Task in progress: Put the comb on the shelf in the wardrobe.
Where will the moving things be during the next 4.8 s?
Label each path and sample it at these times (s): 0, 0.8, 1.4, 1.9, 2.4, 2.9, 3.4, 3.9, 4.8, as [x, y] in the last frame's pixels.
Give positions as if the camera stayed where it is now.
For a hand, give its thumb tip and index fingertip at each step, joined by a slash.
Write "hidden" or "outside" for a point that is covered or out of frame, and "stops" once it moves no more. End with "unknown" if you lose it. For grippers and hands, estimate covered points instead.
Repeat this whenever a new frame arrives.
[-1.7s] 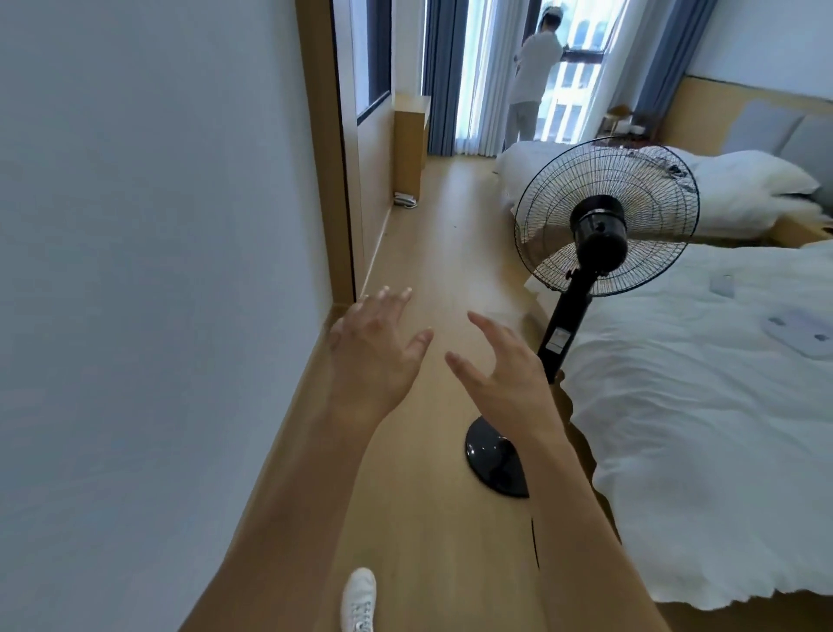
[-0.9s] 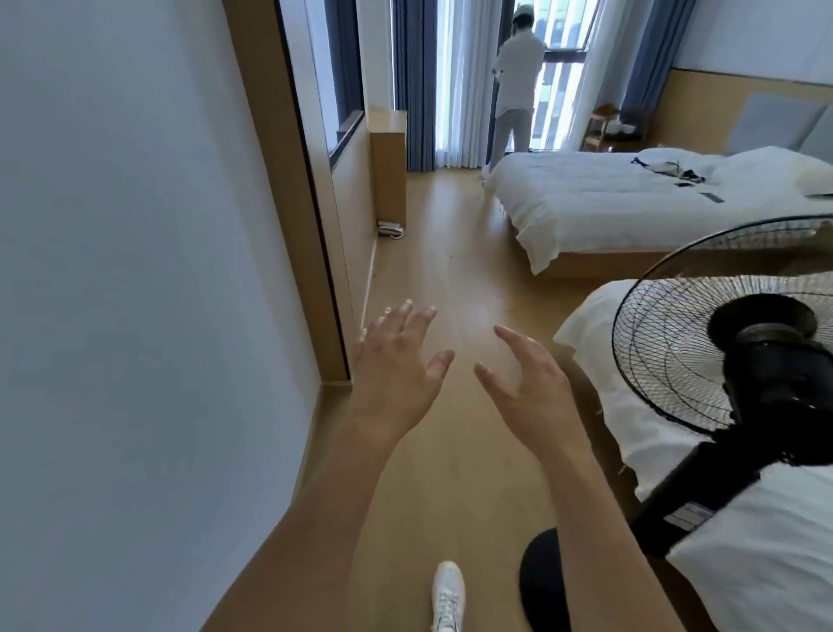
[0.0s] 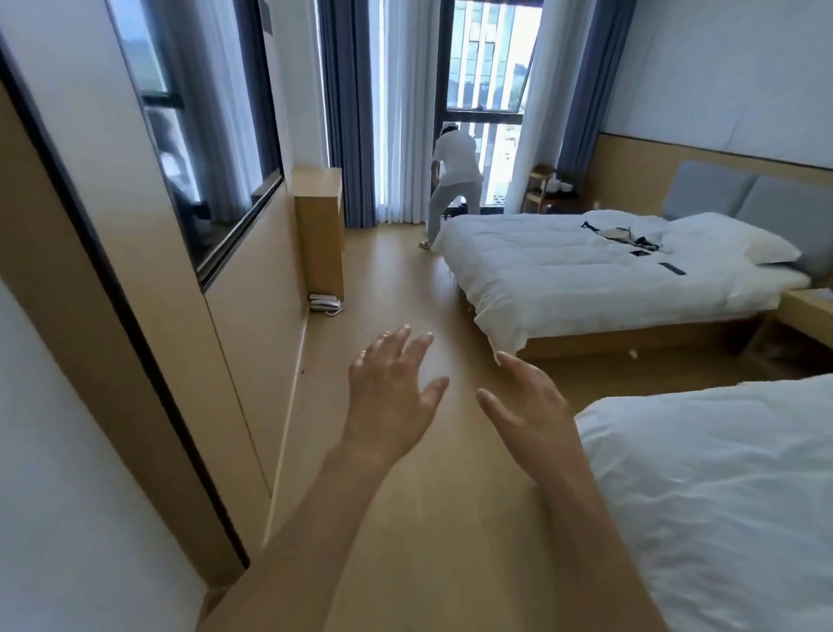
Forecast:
left hand: [446, 375]/[429, 330] [499, 247]/[496, 227] [536, 207]/[533, 195] [608, 197]/[613, 188] [676, 203]/[684, 195] [750, 203]/[757, 194] [804, 210]/[813, 203] outside outside
right hand: [478, 390]/[498, 351] [506, 253]/[521, 241] [546, 211]/[556, 204] [623, 206]/[641, 202] [678, 214]/[699, 212] [753, 210]/[774, 208] [809, 216]/[831, 215] outside outside

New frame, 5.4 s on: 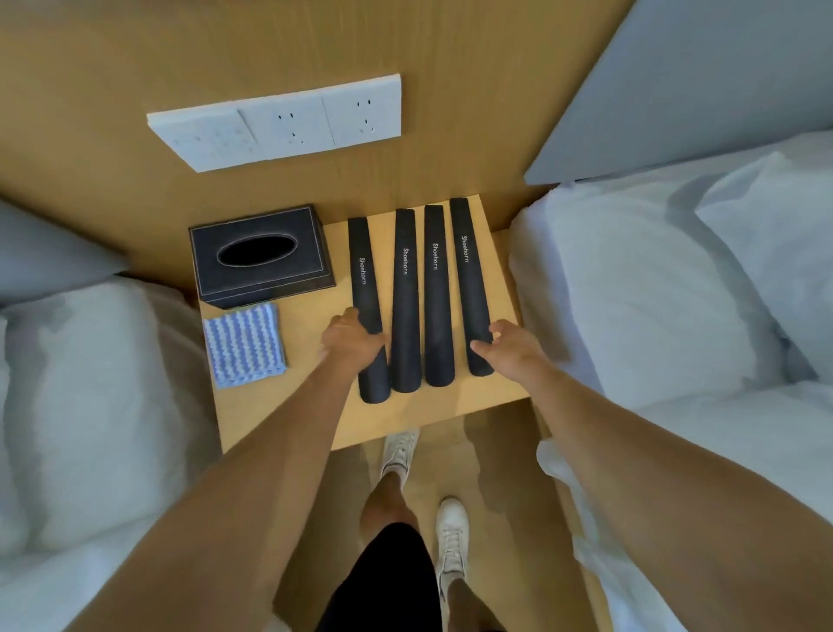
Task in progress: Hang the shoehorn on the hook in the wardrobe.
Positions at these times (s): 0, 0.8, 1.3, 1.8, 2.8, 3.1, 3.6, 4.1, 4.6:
long black shoehorn: [366, 308] [360, 301] [511, 221] outside hidden hidden hidden hidden hidden
long black shoehorn: [471, 287] [487, 289] [625, 265] outside hidden hidden hidden hidden hidden
left hand: [387, 335]/[354, 314] [368, 315]/[354, 323] [509, 265]/[491, 280] outside unknown
right hand: [471, 340]/[490, 325] [481, 318]/[487, 316] [610, 326]/[615, 317] outside unknown

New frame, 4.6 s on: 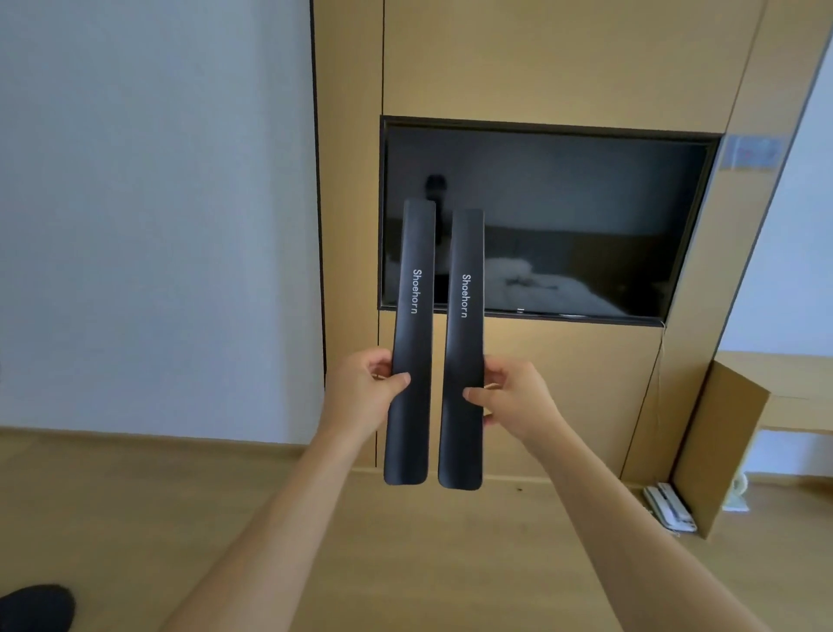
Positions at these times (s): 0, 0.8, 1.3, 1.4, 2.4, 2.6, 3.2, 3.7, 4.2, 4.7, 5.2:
long black shoehorn: [413, 343] [347, 267] [275, 253] [256, 253] [129, 235] [111, 228] [31, 229] outside outside outside outside
long black shoehorn: [463, 349] [370, 269] [298, 254] [281, 254] [148, 234] [129, 229] [51, 230] outside outside outside outside
left hand: [409, 373]/[411, 366] [346, 285]/[348, 281] [275, 269]/[277, 263] [257, 268]/[260, 262] [131, 245]/[131, 240] [114, 238]/[113, 233] [36, 238]/[34, 234] outside outside outside outside
right hand: [468, 390]/[460, 370] [374, 293]/[369, 283] [304, 272]/[299, 265] [287, 271]/[281, 264] [156, 247]/[149, 241] [138, 240]/[130, 236] [60, 239]/[53, 236] outside outside outside outside

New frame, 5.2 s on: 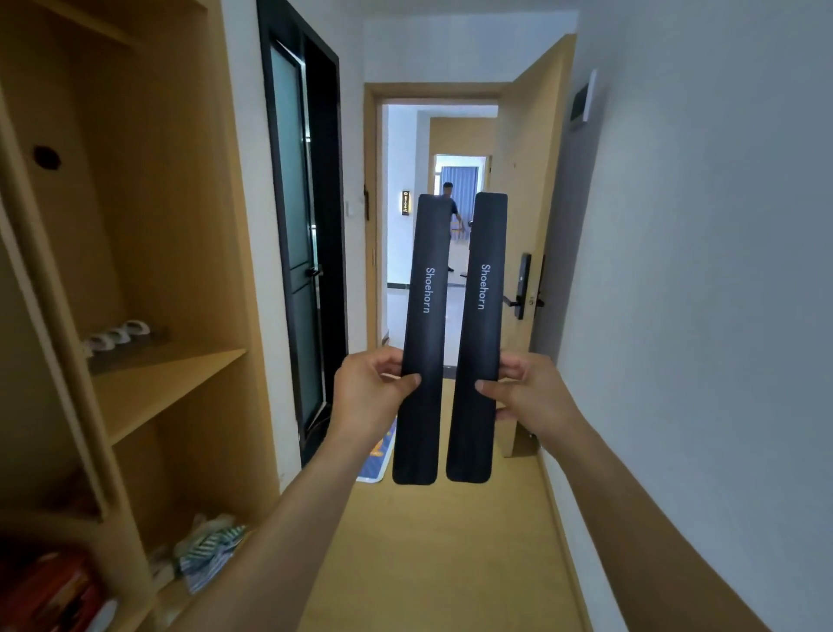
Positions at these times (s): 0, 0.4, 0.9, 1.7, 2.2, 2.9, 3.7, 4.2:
long black shoehorn: [423, 339] [363, 285] [281, 267] [138, 245] [48, 229] outside outside outside
long black shoehorn: [479, 337] [396, 280] [311, 259] [180, 234] [117, 218] [89, 209] [63, 197] [49, 194]
left hand: [418, 377]/[423, 365] [361, 309]/[362, 301] [283, 287]/[284, 279] [142, 262]/[140, 253] [50, 247]/[59, 238] outside outside [23, 201]/[21, 204]
right hand: [477, 385]/[471, 361] [398, 314]/[392, 302] [314, 289]/[309, 281] [176, 263]/[168, 255] [102, 250]/[97, 237] [79, 241]/[71, 228] [54, 227]/[47, 215] [41, 221]/[31, 211]

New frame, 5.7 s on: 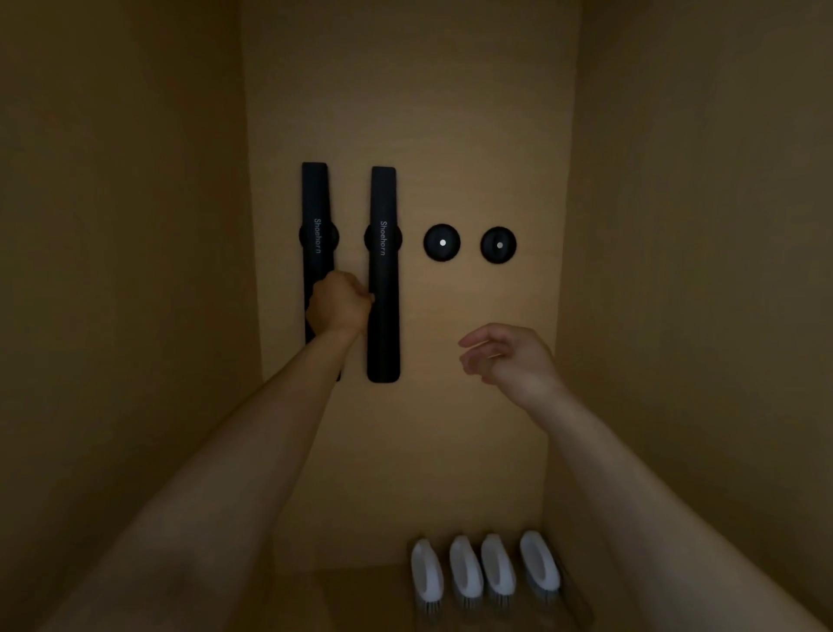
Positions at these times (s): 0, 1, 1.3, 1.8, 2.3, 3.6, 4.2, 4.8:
long black shoehorn: [384, 275] [415, 293] [415, 293] [415, 293] hidden hidden hidden hidden
left hand: [368, 293]/[366, 299] [426, 520]/[389, 444] outside unknown
right hand: [474, 368]/[462, 352] [471, 523]/[475, 453] outside unknown

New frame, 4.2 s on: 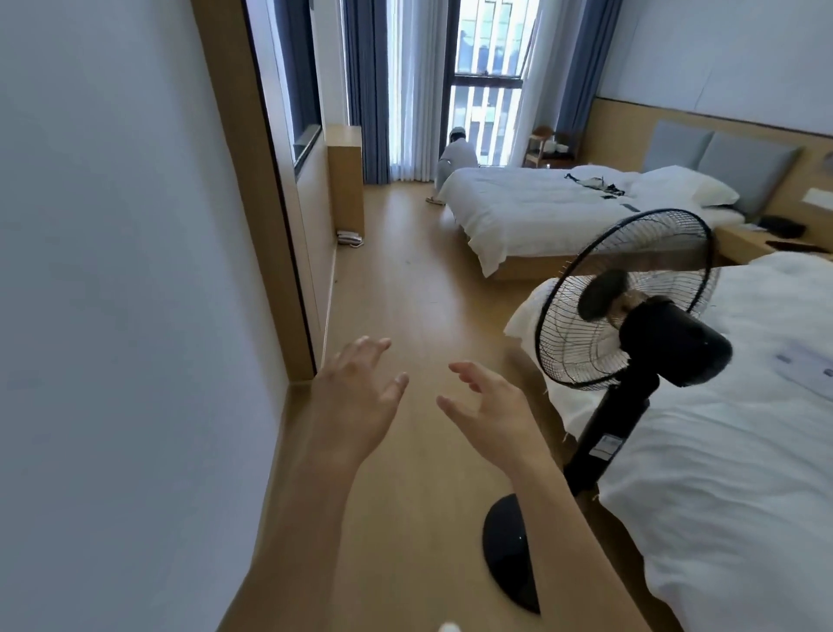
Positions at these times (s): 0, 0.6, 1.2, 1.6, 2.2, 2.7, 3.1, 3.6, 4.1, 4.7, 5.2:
left hand: [405, 372]/[389, 335] [359, 236]/[348, 218] [384, 194]/[381, 186] [412, 175]/[413, 167] [468, 159]/[468, 153] [515, 158]/[517, 154] [554, 150]/[559, 147] [604, 154]/[610, 151] [655, 154]/[660, 151] [718, 159]/[726, 157] [764, 174]/[772, 172]
right hand: [438, 393]/[446, 363] [372, 243]/[377, 232] [392, 201]/[400, 196] [419, 182]/[430, 178] [469, 161]/[477, 160] [516, 165]/[525, 164] [553, 154]/[564, 154] [606, 160]/[618, 160] [653, 162]/[663, 161] [717, 167]/[728, 168] [767, 180]/[778, 181]

